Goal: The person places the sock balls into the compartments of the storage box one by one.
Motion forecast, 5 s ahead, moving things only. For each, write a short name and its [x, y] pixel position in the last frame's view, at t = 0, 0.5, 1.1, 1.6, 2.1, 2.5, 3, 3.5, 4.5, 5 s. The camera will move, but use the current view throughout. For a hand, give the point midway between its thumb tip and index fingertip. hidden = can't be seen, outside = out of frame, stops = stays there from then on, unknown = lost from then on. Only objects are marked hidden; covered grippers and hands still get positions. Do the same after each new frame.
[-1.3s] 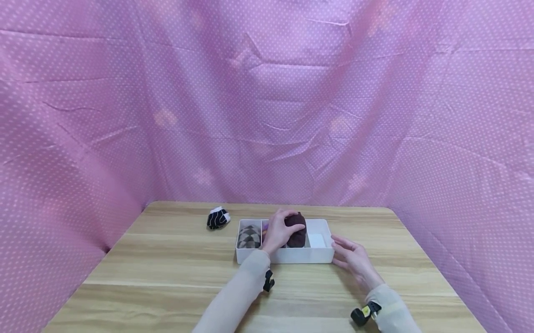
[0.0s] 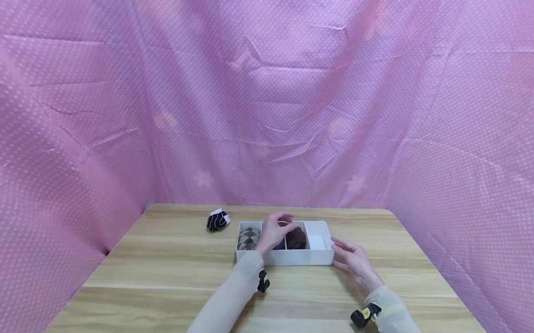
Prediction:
black and white checked sock ball: [218, 220] [218, 220] [218, 220] [218, 220] [218, 220] [218, 220] [219, 216] [220, 217] [223, 230] [230, 216]
left hand: [292, 220] [279, 217] [268, 216] [248, 217] [228, 216] [218, 212] [218, 213] [220, 213] [225, 225] [230, 210]

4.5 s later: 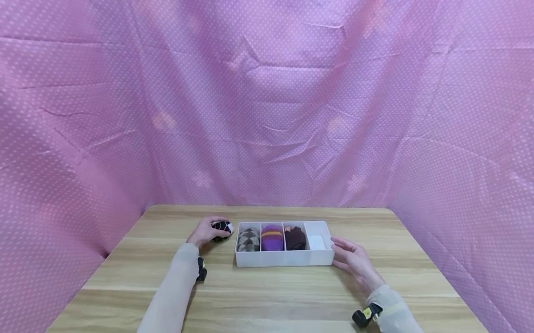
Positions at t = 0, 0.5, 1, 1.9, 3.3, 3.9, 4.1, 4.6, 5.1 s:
black and white checked sock ball: [222, 230] [228, 216] [237, 211] [257, 212] [292, 216] [306, 223] [311, 225] [317, 231] [317, 233]
left hand: [225, 226] [229, 211] [237, 205] [255, 208] [291, 213] [305, 217] [310, 220] [318, 226] [317, 229]

